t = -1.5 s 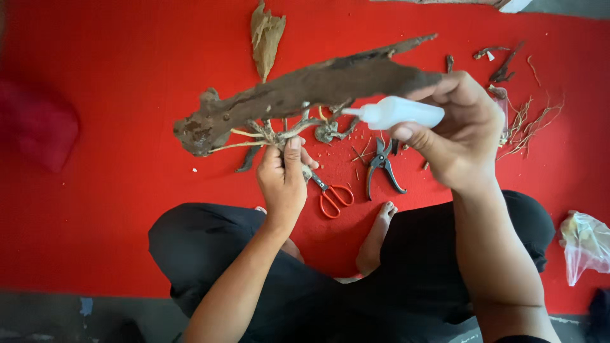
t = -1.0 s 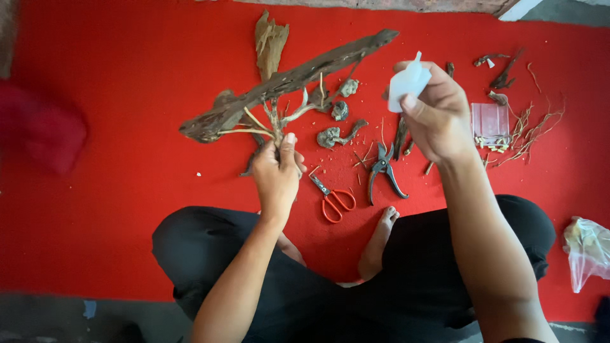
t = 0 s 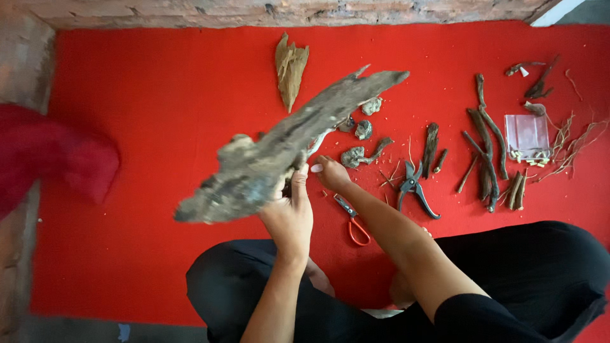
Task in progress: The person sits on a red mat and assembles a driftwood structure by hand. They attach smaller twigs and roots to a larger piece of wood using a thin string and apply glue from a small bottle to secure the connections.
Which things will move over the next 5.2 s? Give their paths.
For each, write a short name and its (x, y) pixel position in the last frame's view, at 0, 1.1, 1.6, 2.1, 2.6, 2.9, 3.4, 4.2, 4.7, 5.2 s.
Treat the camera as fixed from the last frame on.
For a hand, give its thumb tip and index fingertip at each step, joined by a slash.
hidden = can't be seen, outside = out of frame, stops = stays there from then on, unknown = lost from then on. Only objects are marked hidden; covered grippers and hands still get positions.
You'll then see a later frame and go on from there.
driftwood structure with twigs and root stem: (281, 152) (297, 155) (296, 146) (327, 136) (368, 132) (374, 134) (349, 141) (355, 148) (368, 166) (373, 163)
left hand: (306, 160)/(299, 168) (304, 174)/(285, 178) (314, 167)/(309, 164) (345, 169)/(343, 182) (375, 178)/(373, 195) (378, 182)/(375, 199) (355, 185)/(353, 192) (368, 181)/(353, 173) (372, 182)/(352, 171) (373, 182)/(355, 171)
right hand: (314, 171)/(314, 165) (326, 179)/(321, 162) (389, 121)/(387, 115) (415, 136)/(413, 130) (464, 143)/(460, 145) (471, 146)/(467, 146) (406, 186)/(412, 172) (409, 176)/(414, 169) (408, 167)/(400, 172) (410, 165)/(405, 170)

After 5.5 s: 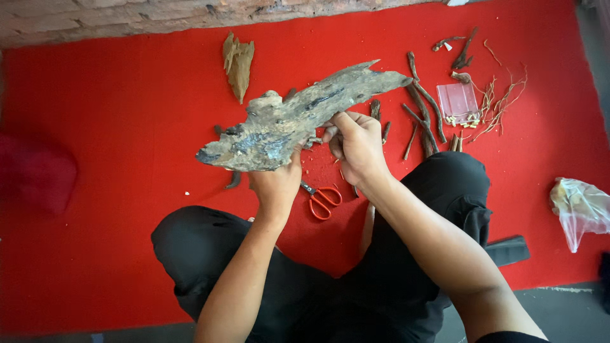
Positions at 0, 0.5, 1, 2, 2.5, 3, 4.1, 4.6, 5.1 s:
driftwood structure with twigs and root stem: (295, 119) (294, 106) (304, 106) (304, 100) (308, 91) (308, 89) (274, 87) (272, 87) (280, 85)
left hand: (297, 136)/(281, 128) (304, 131)/(301, 128) (308, 141)/(307, 151) (306, 140)/(307, 154) (312, 131)/(319, 151) (314, 133)/(321, 149) (286, 131)/(294, 136) (286, 125)/(294, 131) (302, 125)/(298, 115)
right hand: (330, 118)/(326, 126) (326, 117)/(321, 117) (331, 127)/(323, 139) (327, 120)/(317, 116) (324, 124)/(318, 114) (318, 124)/(314, 119) (307, 133)/(306, 121) (285, 169)/(282, 154) (289, 154)/(287, 146)

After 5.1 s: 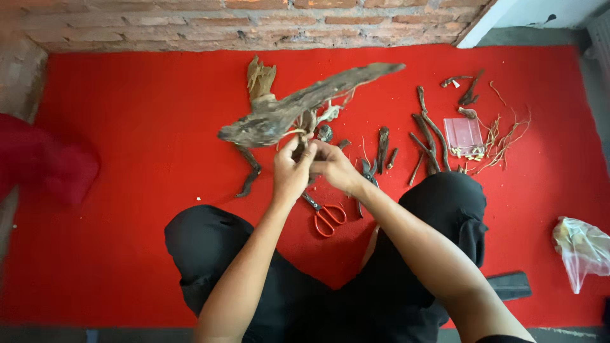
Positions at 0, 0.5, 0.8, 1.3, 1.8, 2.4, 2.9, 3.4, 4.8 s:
driftwood structure with twigs and root stem: (300, 105) (315, 106) (319, 106) (301, 99) (301, 89) (298, 87) (296, 91) (300, 90) (311, 90)
left hand: (317, 141)/(313, 132) (315, 146)/(307, 141) (320, 147)/(309, 144) (312, 143)/(301, 140) (316, 138)/(303, 132) (313, 138)/(307, 135) (313, 139)/(309, 139) (307, 135)/(301, 131) (294, 135)/(290, 131)
right hand: (302, 167)/(300, 160) (313, 171)/(299, 162) (317, 170)/(308, 160) (303, 171)/(304, 158) (297, 165)/(301, 156) (307, 168)/(310, 157) (307, 170)/(312, 161) (308, 165)/(308, 146) (318, 150)/(321, 127)

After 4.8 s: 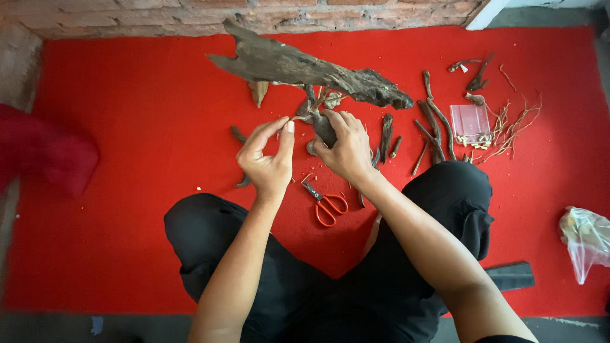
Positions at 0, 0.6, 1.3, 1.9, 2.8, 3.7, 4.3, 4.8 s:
driftwood structure with twigs and root stem: (310, 74) (309, 73) (285, 78) (279, 91) (279, 95) (279, 96) (284, 114) (287, 117)
left hand: (292, 123)/(288, 118) (293, 122)/(288, 116) (290, 121)/(298, 117) (280, 121)/(277, 120) (274, 120)/(275, 122) (282, 126)/(278, 129) (281, 131)/(275, 130) (277, 140)/(269, 136)
right hand: (318, 139)/(321, 114) (315, 142)/(319, 116) (305, 166)/(308, 158) (302, 173)/(308, 163) (300, 173)/(304, 157) (301, 172)/(305, 161) (303, 163)/(308, 149) (307, 163)/(311, 148)

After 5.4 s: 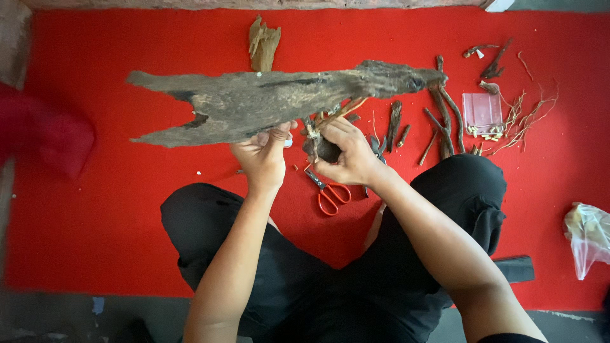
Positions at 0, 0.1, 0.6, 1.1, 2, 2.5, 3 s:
left hand: (289, 121)/(286, 120) (286, 125)/(282, 122) (308, 135)/(314, 136) (309, 130)/(313, 125) (299, 121)/(297, 122) (293, 123)/(297, 125) (292, 118)/(298, 116)
right hand: (316, 157)/(317, 141) (310, 160)/(321, 149) (304, 167)/(320, 156) (309, 161)/(324, 152) (316, 146)/(321, 135) (325, 142)/(319, 121) (322, 150)/(319, 123)

